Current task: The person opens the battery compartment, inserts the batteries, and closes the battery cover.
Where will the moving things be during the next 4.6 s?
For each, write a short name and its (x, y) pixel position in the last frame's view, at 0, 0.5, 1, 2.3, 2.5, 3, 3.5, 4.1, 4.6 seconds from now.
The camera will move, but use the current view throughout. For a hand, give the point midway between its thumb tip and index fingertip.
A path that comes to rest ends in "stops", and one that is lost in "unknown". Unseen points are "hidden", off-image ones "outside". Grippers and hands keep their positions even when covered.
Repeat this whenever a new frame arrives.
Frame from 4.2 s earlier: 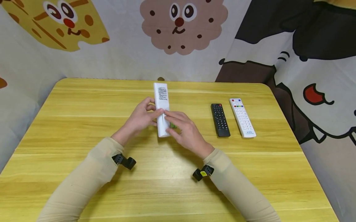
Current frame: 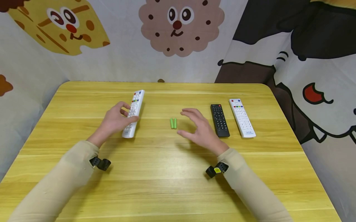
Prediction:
white remote control: (133, 113) (126, 115) (120, 116) (112, 117) stops
left hand: (134, 114) (127, 115) (121, 116) (113, 118) (112, 118) (113, 117) (116, 115) (125, 116) (132, 118)

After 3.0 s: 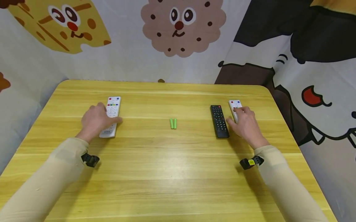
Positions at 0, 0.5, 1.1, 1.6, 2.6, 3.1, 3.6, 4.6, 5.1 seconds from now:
white remote control: (241, 118) (241, 118) (241, 118) (241, 118) (238, 116) (231, 110) (222, 109) (204, 110) (197, 111)
white battery cover: hidden hidden hidden hidden hidden hidden hidden (201, 125) (194, 125)
left hand: (113, 117) (116, 115) (126, 116) (132, 117) (137, 118) (139, 117) (143, 116) (160, 116) (168, 118)
right hand: (233, 114) (236, 117) (239, 119) (241, 119) (239, 113) (232, 107) (223, 106) (207, 107) (201, 108)

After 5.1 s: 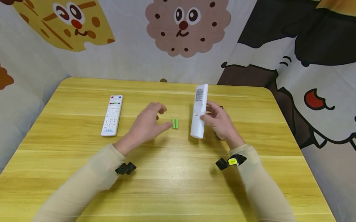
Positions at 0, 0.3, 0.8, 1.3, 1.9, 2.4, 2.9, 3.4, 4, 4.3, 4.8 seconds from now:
white remote control: (199, 112) (195, 112) (192, 112) (190, 112) (190, 113) (190, 113) (189, 114) stops
white battery cover: (196, 126) (192, 126) (188, 126) (186, 127) (186, 128) (185, 129) (183, 129) (182, 129) (181, 128) (180, 127) (178, 127)
left hand: (170, 119) (177, 121) (186, 126) (188, 129) (188, 130) (188, 130) (186, 131) (185, 131) (186, 131) (184, 129) (183, 128)
right hand: (203, 109) (199, 109) (196, 109) (194, 109) (193, 107) (193, 107) (191, 109) stops

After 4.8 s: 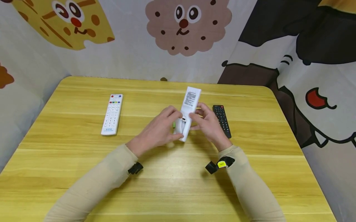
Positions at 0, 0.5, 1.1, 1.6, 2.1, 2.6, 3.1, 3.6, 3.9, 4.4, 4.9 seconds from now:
white remote control: (188, 114) (187, 114) (187, 115) (188, 115) (189, 114) (191, 114) (194, 114) stops
white battery cover: (179, 126) (173, 125) (164, 124) (157, 124) (152, 124) (150, 124) (151, 124) (151, 125) (149, 121) stops
left hand: (183, 128) (178, 126) (169, 124) (162, 124) (156, 124) (154, 125) (154, 126) (155, 125) (158, 124) (167, 124) (174, 126)
right hand: (191, 109) (190, 110) (190, 109) (191, 109) (193, 109) (195, 109) (198, 108) stops

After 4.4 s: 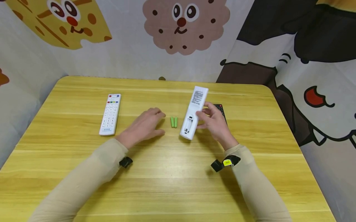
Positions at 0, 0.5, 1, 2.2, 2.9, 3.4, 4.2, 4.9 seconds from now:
green battery: (172, 122) (172, 122) (172, 122) (169, 126) (172, 123) (176, 122) (181, 122) (183, 124)
left hand: (165, 124) (173, 125) (174, 128) (171, 128) (174, 126) (178, 124) (183, 124) (186, 126)

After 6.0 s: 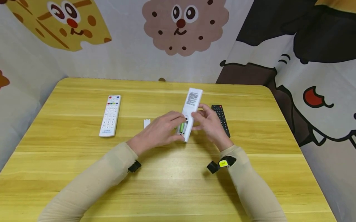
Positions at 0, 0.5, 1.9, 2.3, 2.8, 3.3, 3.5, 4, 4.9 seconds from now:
white remote control: (189, 115) (191, 114) (192, 115) (193, 115) (194, 115) (195, 115) (196, 115) stops
green battery: (182, 128) (183, 127) (187, 127) (188, 127) (188, 126) (189, 126) (190, 126) stops
left hand: (186, 131) (186, 132) (186, 134) (187, 133) (183, 128) (180, 125) stops
right hand: (193, 109) (195, 107) (197, 108) (198, 108) (200, 108) (201, 108) (202, 108) stops

